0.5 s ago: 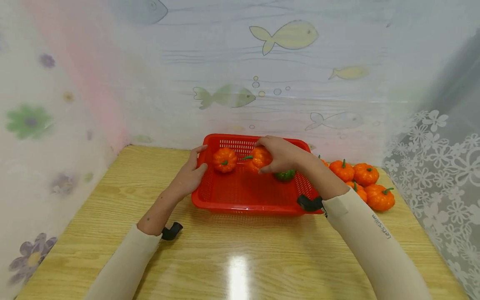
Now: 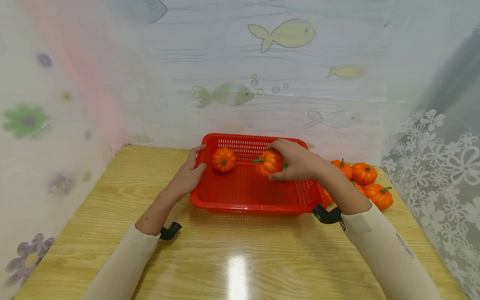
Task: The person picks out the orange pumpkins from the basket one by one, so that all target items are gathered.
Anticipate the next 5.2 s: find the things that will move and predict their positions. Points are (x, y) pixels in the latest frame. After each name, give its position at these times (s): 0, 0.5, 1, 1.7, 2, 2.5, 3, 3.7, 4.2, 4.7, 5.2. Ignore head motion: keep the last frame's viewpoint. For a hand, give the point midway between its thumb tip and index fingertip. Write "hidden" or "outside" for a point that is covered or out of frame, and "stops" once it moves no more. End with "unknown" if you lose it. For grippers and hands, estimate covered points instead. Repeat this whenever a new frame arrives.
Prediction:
small orange pumpkin: (270, 163) (281, 165) (301, 172) (332, 189) (341, 195) (346, 204) (338, 217) (334, 221) (340, 229) stops
right hand: (266, 164) (278, 167) (299, 173) (328, 189) (337, 195) (341, 205) (333, 218) (330, 221) (334, 213) (308, 174) (266, 151)

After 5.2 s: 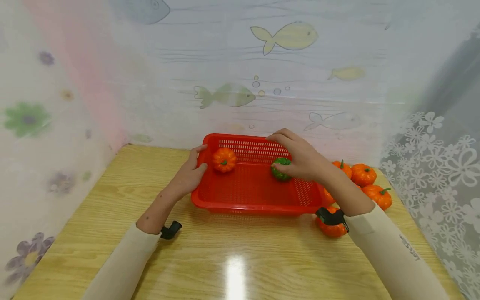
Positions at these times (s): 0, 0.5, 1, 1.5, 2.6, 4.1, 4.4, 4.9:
small orange pumpkin: (224, 160) (224, 160) (224, 160) (224, 166) (240, 165) (332, 191) (351, 202) (365, 214)
right hand: (267, 153) (243, 151) (228, 161) (222, 165) (239, 166) (329, 194) (348, 203) (360, 213)

